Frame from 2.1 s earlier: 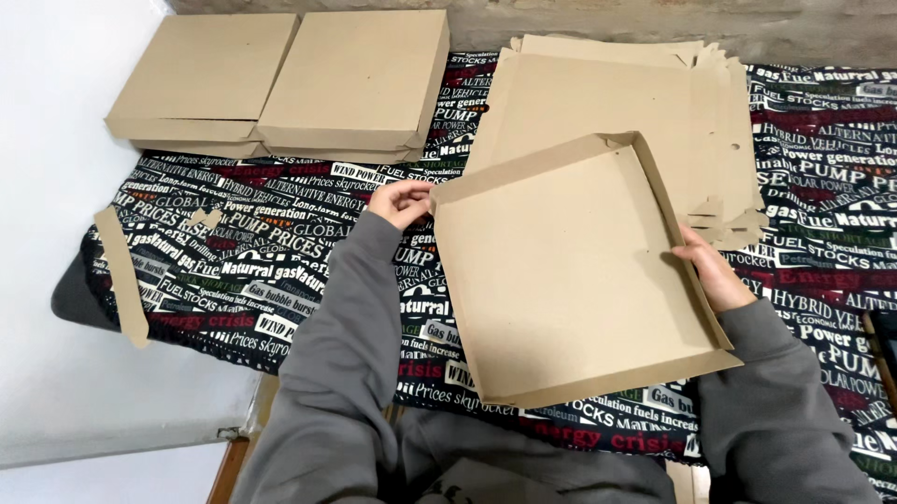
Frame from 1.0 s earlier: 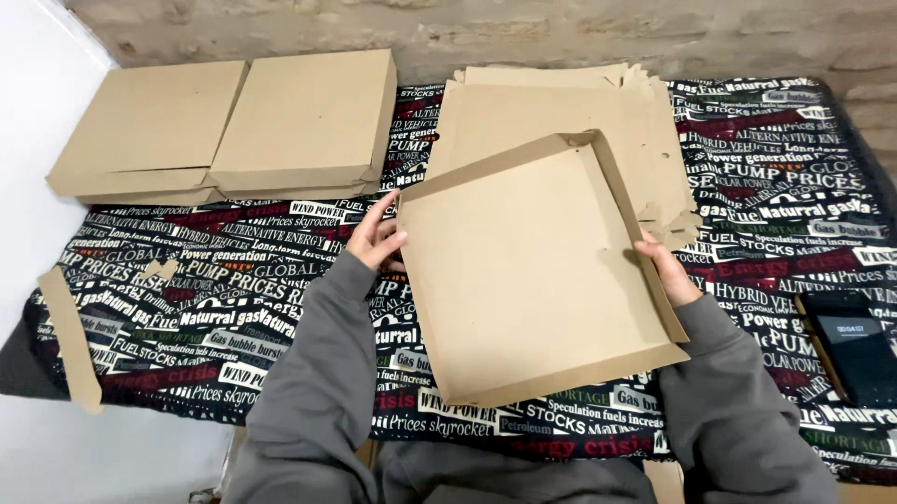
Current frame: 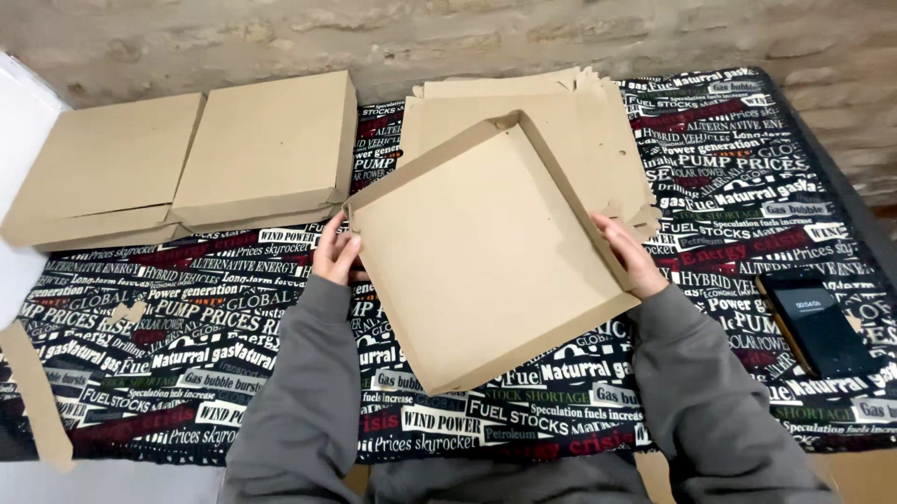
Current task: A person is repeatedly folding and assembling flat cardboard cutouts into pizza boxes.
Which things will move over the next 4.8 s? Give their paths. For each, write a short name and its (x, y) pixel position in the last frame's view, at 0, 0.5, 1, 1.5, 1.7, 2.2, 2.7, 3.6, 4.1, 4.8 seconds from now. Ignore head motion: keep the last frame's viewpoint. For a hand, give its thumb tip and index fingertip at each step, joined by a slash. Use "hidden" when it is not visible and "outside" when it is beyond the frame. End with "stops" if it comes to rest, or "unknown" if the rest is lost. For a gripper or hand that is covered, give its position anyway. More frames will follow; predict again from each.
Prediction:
cardboard pizza box lid: (486, 256) (469, 268) (459, 276) (458, 315) (466, 330) (515, 345) (523, 353) (480, 313) (395, 288) (254, 231)
left hand: (355, 237)/(343, 210) (349, 240)/(341, 217) (347, 245)/(339, 220) (359, 254)/(353, 231) (365, 255)/(365, 234) (393, 270)/(395, 246) (399, 278)/(402, 255) (347, 273)/(344, 255) (263, 321)/(246, 315) (133, 325)/(128, 336)
right hand: (612, 224)/(589, 207) (585, 251)/(572, 235) (574, 267)/(563, 241) (551, 308)/(550, 263) (570, 297)/(566, 262) (620, 226)/(601, 220) (612, 224)/(597, 220) (670, 284)/(654, 263) (650, 315)/(650, 298) (650, 316)/(651, 298)

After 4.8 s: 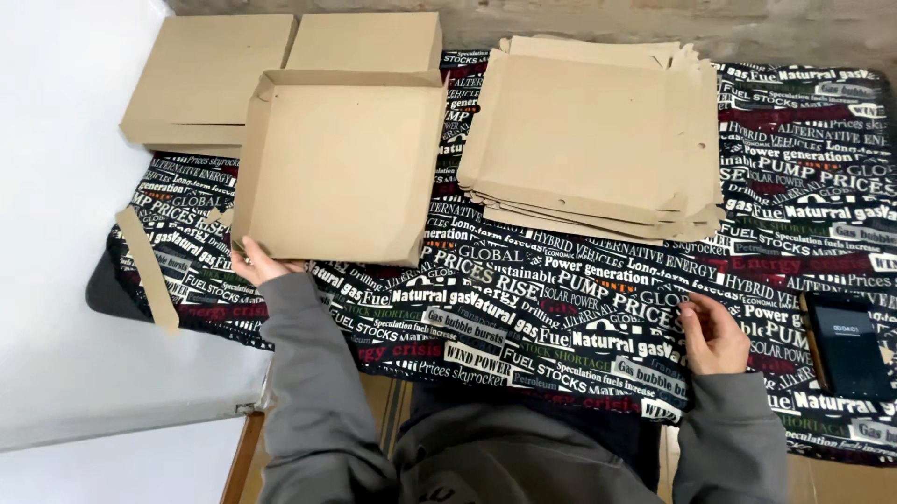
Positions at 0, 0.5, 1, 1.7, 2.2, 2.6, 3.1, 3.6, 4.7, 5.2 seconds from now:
cardboard pizza box lid: (343, 168) (354, 97) (356, 89) stops
cardboard pizza box base: (589, 133) (589, 133) (589, 133) (598, 133) (596, 155) (605, 159) (595, 169) (576, 287) (578, 318) (573, 312)
left hand: (243, 235)/(234, 241) (279, 121)/(247, 156) (461, 184)/(465, 175) (486, 185)/(489, 181) (500, 240)/(502, 239) (514, 238)/(514, 236) (498, 250)/(493, 246) (451, 339)/(454, 337) (441, 373)/(443, 371) (444, 369)/(444, 368)
right hand: (688, 309)/(692, 293) (681, 311)/(685, 296) (685, 315)/(688, 299) (669, 294)/(682, 267) (595, 234)/(605, 233) (587, 241)/(596, 240) (591, 270)/(602, 246) (708, 245)/(727, 231) (707, 253)/(681, 245) (704, 233)/(685, 231)

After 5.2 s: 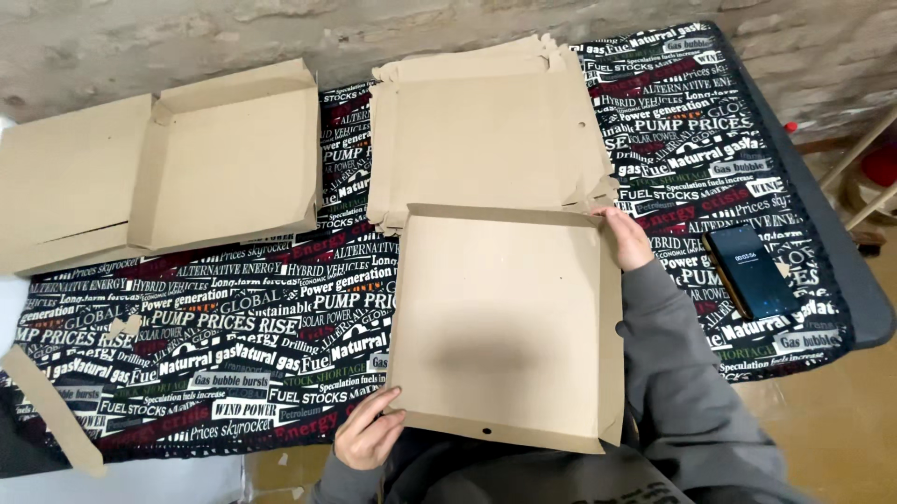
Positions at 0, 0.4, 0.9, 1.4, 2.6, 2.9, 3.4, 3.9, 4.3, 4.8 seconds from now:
cardboard pizza box lid: (231, 164) (231, 164) (231, 164) (231, 164) (227, 167) (230, 165) (390, 157) (542, 209) (492, 243) (480, 241)
cardboard pizza box base: (505, 325) (505, 327) (498, 311) (450, 250) (462, 236) (470, 236) (480, 250) hidden hidden hidden
left hand: (402, 418)/(403, 416) (404, 420)/(404, 415) (407, 414)/(406, 411) (386, 358)/(386, 358) (339, 210)/(306, 189) (312, 195)/(308, 204) (384, 282)/(362, 287) (391, 334)/(401, 316) (425, 341)/(393, 327) (423, 338)/(383, 322)
right hand: (606, 209)/(591, 211) (601, 208)/(585, 209) (621, 208)/(593, 198) (609, 268)/(609, 256) (584, 282)/(596, 260) (582, 291)/(587, 273) (610, 285)/(615, 272) (648, 294)/(649, 273) (585, 283)/(599, 267) (569, 277)/(585, 262)

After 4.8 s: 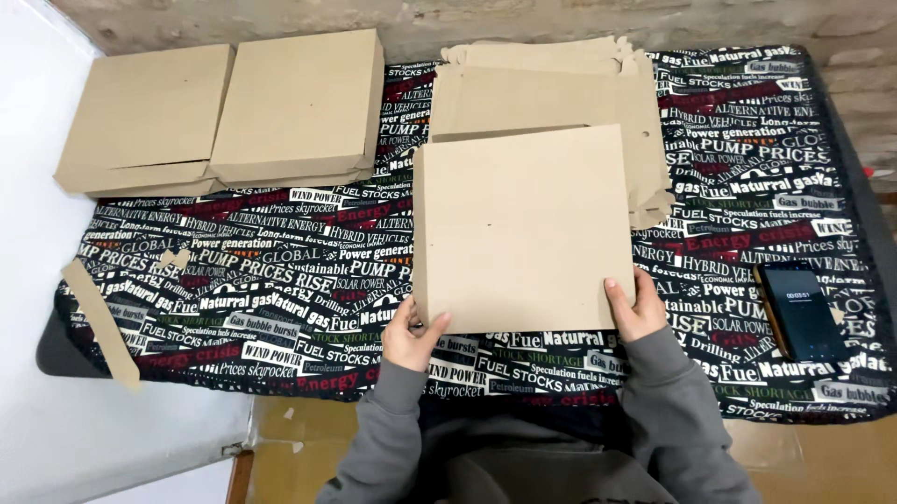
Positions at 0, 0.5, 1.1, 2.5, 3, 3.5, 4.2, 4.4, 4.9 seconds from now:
cardboard pizza box lid: (524, 231) (529, 266) (501, 298) (521, 318) (491, 281) (234, 143) (155, 106) (138, 97) (136, 105)
cardboard pizza box lid cutout: (547, 98) (547, 98) (547, 98) (547, 98) (547, 98) (547, 98) (547, 98) (547, 98) (542, 123)
left hand: (451, 317)/(414, 295) (444, 330)/(419, 294) (390, 249)/(390, 229) (415, 290)/(398, 254) (381, 338)/(369, 296) (166, 230)/(154, 221) (246, 150)/(239, 138) (216, 181)/(215, 168) (411, 203)/(422, 190)
right hand: (606, 283)/(624, 272) (622, 323)/(635, 293) (605, 344)/(613, 305) (620, 223)/(611, 204) (623, 201)/(615, 183) (604, 297)/(599, 272) (602, 307)/(602, 289) (599, 310)/(600, 291) (593, 309)/(591, 290)

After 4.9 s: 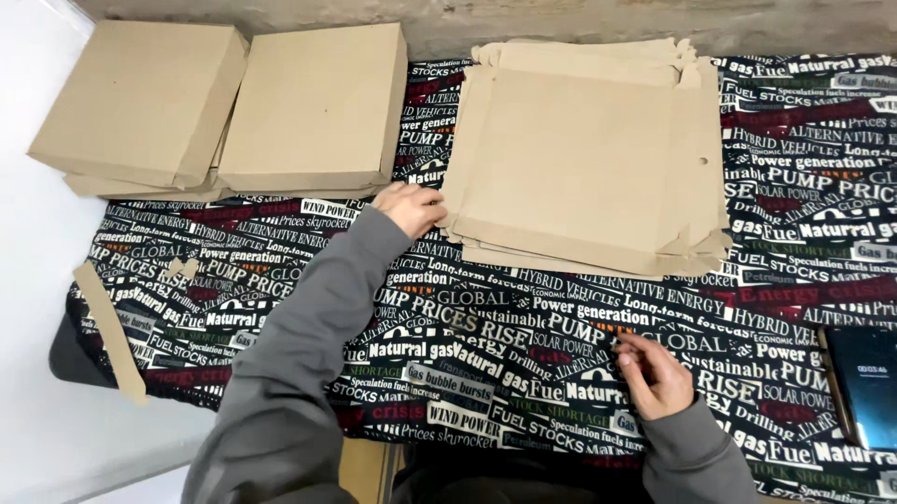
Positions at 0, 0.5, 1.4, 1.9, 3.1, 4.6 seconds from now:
cardboard pizza box lid cutout: (586, 157) (612, 203) (593, 225) (600, 225) (535, 229) (525, 289)
left hand: (431, 224)/(443, 210) (474, 268)/(487, 264) (503, 332)/(498, 330) (488, 319)/(490, 317) (589, 375)/(587, 375) (469, 418)/(465, 416)
right hand: (625, 361)/(624, 337) (609, 332)/(626, 292) (566, 326)/(584, 322) (566, 322)/(584, 321) (609, 348)/(602, 332) (655, 347)/(661, 336)

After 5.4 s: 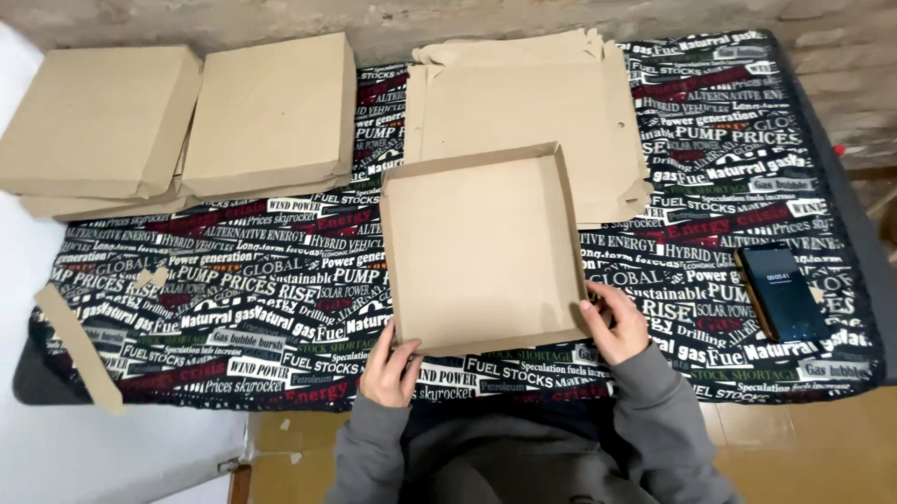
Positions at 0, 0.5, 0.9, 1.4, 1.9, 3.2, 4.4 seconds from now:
cardboard pizza box lid cutout: (484, 252) (442, 284) (301, 313) (278, 308) stops
cardboard pizza box base cutout: (526, 115) (526, 115) (526, 115) (507, 152) (504, 204) (530, 253) (528, 258)
left hand: (416, 353)/(416, 341) (348, 377)/(347, 379) (218, 418)/(208, 412) (182, 423)/(148, 395) (375, 364)/(362, 345) (497, 373)/(493, 361) (462, 359)/(465, 357)
right hand: (585, 307)/(588, 284) (627, 298)/(600, 282) (583, 290)/(588, 271) (534, 227)/(529, 213) (568, 267)/(551, 254) (586, 334)/(579, 337) (547, 347)/(541, 340)

